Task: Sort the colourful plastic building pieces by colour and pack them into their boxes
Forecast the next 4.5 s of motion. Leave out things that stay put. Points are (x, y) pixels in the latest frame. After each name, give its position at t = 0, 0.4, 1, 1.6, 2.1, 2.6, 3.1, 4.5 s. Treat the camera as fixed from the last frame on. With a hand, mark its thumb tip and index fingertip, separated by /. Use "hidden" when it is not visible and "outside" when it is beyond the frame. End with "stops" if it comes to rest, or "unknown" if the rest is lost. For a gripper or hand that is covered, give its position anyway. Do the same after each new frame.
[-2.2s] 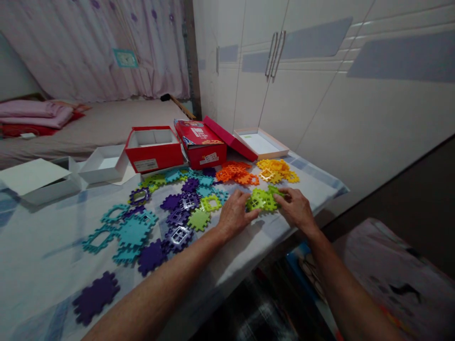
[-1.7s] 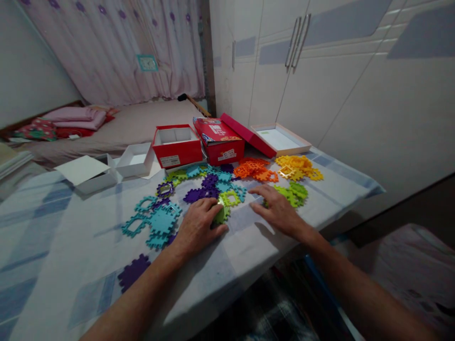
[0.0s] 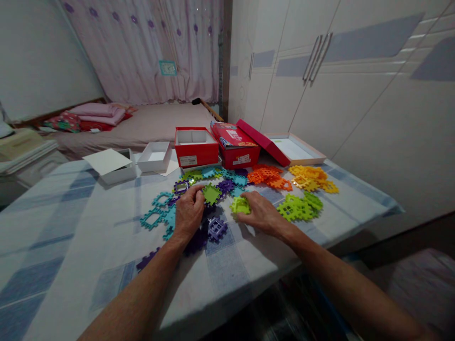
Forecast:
lime green solid square piece: (211, 194) (231, 207) (291, 191) hidden hidden hidden hidden hidden
lime green square frame piece: (240, 206) (233, 201) (292, 187) hidden hidden hidden hidden hidden
bunch of lime green pieces: (193, 176) (193, 176) (193, 176) (193, 176) (193, 176) (193, 176) (193, 176) (214, 174)
left hand: (202, 192)/(206, 188) (227, 203)/(229, 200) (238, 210)/(237, 207) (206, 189)/(208, 187) (167, 233)/(164, 216) (189, 209)/(183, 196) (161, 202)/(158, 195) (201, 176)/(202, 177)
right hand: (239, 212)/(240, 201) (232, 212)/(233, 191) (295, 197)/(287, 181) (277, 190)/(272, 180) (224, 201)/(226, 186) (243, 186)/(239, 182) (246, 187)/(241, 186) (226, 185)/(221, 181)

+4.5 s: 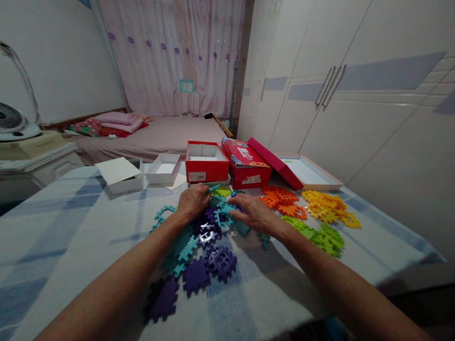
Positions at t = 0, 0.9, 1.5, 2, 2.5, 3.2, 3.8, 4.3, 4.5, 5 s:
bunch of lime green pieces: (222, 192) (212, 191) (207, 195) (207, 197) (212, 199) (219, 187) (315, 225) (346, 224) (340, 237) hidden
left hand: (209, 194)/(209, 195) (202, 200)/(203, 199) (199, 202)/(199, 192) (200, 206)/(203, 192) (208, 206)/(210, 192) (199, 203)/(199, 191) (221, 235)/(222, 225) (252, 257)/(256, 250) (251, 255)/(255, 250) (201, 247)/(203, 233)
right hand: (235, 208)/(230, 202) (255, 194)/(254, 195) (214, 195)/(222, 191) (214, 198)/(215, 191) (213, 197)/(218, 195) (219, 187)/(218, 183) (322, 224)/(313, 218) (347, 225)/(340, 213) (305, 245)/(294, 223) (291, 237)/(288, 220)

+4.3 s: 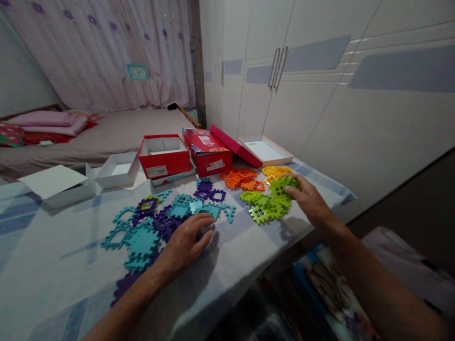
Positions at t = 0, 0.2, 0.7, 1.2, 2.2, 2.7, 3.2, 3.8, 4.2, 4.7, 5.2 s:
bunch of lime green pieces: (284, 187) (281, 198) hidden hidden hidden hidden hidden hidden hidden hidden hidden
lime green square frame piece: (146, 206) (146, 206) (146, 206) (146, 206) (151, 204) (150, 205) (205, 186) (262, 198) hidden hidden hidden
purple square frame piece: (146, 206) (146, 206) (146, 206) (146, 206) (133, 200) (131, 201) (132, 202) (149, 198) (156, 209) (166, 207) (160, 210)
teal triangle piece: (229, 212) (229, 212) (229, 212) (229, 212) (229, 212) (229, 212) (229, 212) (229, 212) (229, 212) (200, 210) (199, 213)
left hand: (212, 231)/(218, 225) (211, 230)/(217, 225) (159, 234)/(163, 222) (150, 268)/(150, 237) (138, 201)/(139, 194) (136, 204)/(130, 194) (137, 205)/(133, 194) (153, 204)/(151, 192) (165, 212)/(165, 197) (171, 212)/(171, 197) (163, 217)/(166, 200)
right hand: (284, 187)/(281, 179) (257, 211)/(249, 195) (247, 207)/(244, 194) (233, 219)/(229, 213) (163, 209)/(160, 198) (160, 196)/(159, 196) (212, 181)/(209, 181) (272, 197)/(268, 197) (223, 208)/(221, 201) (198, 217)/(205, 203) (199, 219)/(204, 204)

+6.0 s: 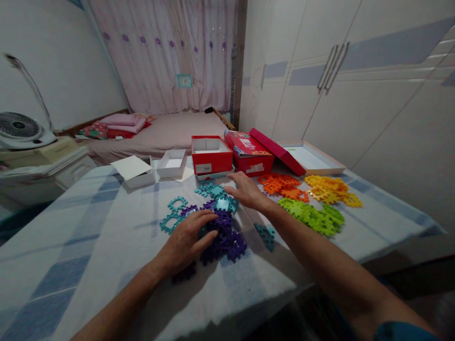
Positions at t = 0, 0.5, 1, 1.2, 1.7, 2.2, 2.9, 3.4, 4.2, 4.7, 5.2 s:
teal triangle piece: (266, 235) (259, 234) (254, 210) (232, 202) hidden hidden hidden hidden hidden hidden hidden
teal solid square piece: (223, 203) (226, 202) (218, 201) (221, 229) (222, 248) (222, 248) (222, 248) (222, 248) (222, 248) (222, 248) (225, 272)
teal solid square piece: (192, 231) (192, 231) (192, 231) (192, 231) (192, 231) (192, 231) (192, 231) (194, 230) (194, 231) (192, 232) (189, 218)
left hand: (214, 231)/(218, 218) (229, 207)/(224, 197) (225, 206)/(221, 188) (224, 238)/(227, 214) (200, 219)/(201, 210) (192, 218)/(191, 211) (187, 216)/(189, 210) (203, 236)/(197, 215) (202, 242)/(198, 216) (197, 233)/(201, 218) (190, 214)/(191, 207)
right hand: (225, 188)/(227, 178) (264, 242)/(254, 232) (253, 215)/(246, 207) (235, 204)/(231, 197) (229, 207)/(229, 202) (235, 216)/(230, 206) (214, 208)/(206, 200) (212, 222)/(206, 212) (206, 220)/(205, 212) (227, 183)/(227, 176) (237, 280)/(224, 258)

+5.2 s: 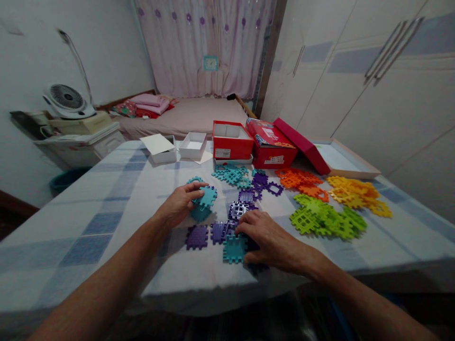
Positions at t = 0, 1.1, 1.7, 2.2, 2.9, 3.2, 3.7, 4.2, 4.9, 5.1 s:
teal solid square piece: (235, 249) (237, 180) hidden hidden hidden hidden hidden hidden hidden hidden
teal solid square piece: (206, 196) (228, 175) hidden hidden hidden hidden hidden hidden hidden hidden
teal square frame piece: (191, 195) (191, 195) (191, 195) (192, 194) (219, 184) stops
teal solid square piece: (201, 211) (201, 211) (206, 198) (222, 190) stops
purple solid square piece: (197, 237) (197, 237) (197, 237) (197, 237) (198, 235) (212, 234) (218, 232) stops
purple square frame piece: (274, 189) (274, 189) (274, 189) (273, 188) (271, 188) (262, 187) hidden hidden hidden hidden
left hand: (208, 192)/(208, 186) (205, 221)/(206, 211) (210, 203)/(213, 195) (195, 202)/(192, 189) (200, 236)/(204, 210) (213, 237)/(216, 215) (245, 201)/(247, 198) (247, 196)/(243, 193) (242, 195)/(244, 192) (238, 194)/(242, 189)
right hand: (245, 258)/(234, 237) (210, 198)/(204, 189) (243, 231)/(232, 211) (257, 181)/(258, 177) (263, 205)/(258, 189) (262, 194)/(262, 185) (252, 190)/(250, 180) (255, 193)/(250, 185) (260, 199)/(253, 193) (274, 208)/(263, 199)

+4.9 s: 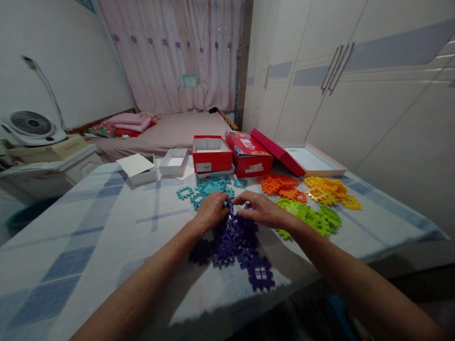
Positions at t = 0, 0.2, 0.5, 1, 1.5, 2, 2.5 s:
purple window piece: (260, 274) (260, 274) (260, 274) (260, 274) (260, 274) (260, 274) (257, 262)
purple solid square piece: hidden hidden hidden hidden (224, 208) (235, 199) (221, 223)
left hand: (226, 208)/(228, 204) (222, 207)/(226, 201) (224, 207)/(225, 199) (223, 201)/(225, 190) (209, 213)/(212, 208) (223, 228)/(229, 223) (266, 292)/(271, 281)
right hand: (242, 210)/(235, 205) (258, 216)/(247, 209) (254, 214)/(246, 204) (236, 226)/(226, 207) (229, 203)/(228, 199) (242, 194)/(238, 191) (254, 214)/(249, 212)

